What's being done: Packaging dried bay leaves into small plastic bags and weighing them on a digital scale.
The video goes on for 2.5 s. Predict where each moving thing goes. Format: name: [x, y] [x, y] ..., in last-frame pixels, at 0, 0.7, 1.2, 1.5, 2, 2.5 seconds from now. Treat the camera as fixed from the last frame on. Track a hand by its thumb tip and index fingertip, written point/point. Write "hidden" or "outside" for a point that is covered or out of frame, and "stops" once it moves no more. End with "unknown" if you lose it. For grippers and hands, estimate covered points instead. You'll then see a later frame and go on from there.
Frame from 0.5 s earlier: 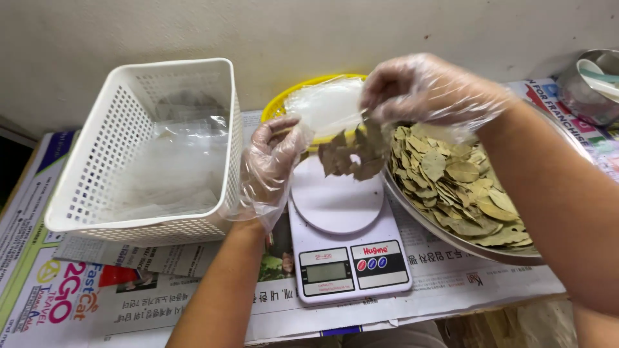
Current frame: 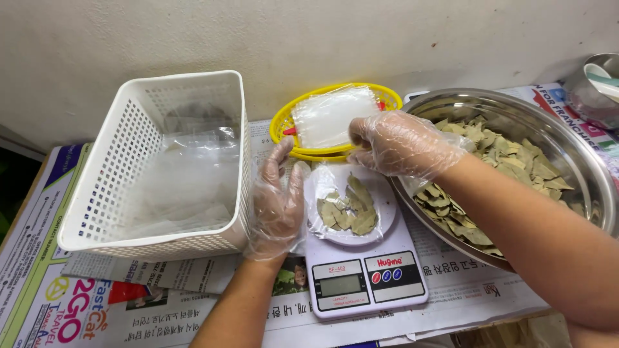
small clear plastic bag of bay leaves: [347, 205] [350, 209] [350, 209] [350, 209] [339, 190] [307, 168]
left hand: [296, 165]/[286, 135] [356, 216]/[296, 133] [357, 225]/[303, 134] [350, 227]/[311, 138] [346, 216]/[281, 136] [310, 176]/[256, 128]
right hand: [358, 158]/[353, 144] [345, 176]/[366, 163] [341, 181]/[365, 165] [348, 176]/[358, 166] [359, 162]/[339, 144] [330, 146]/[331, 149]

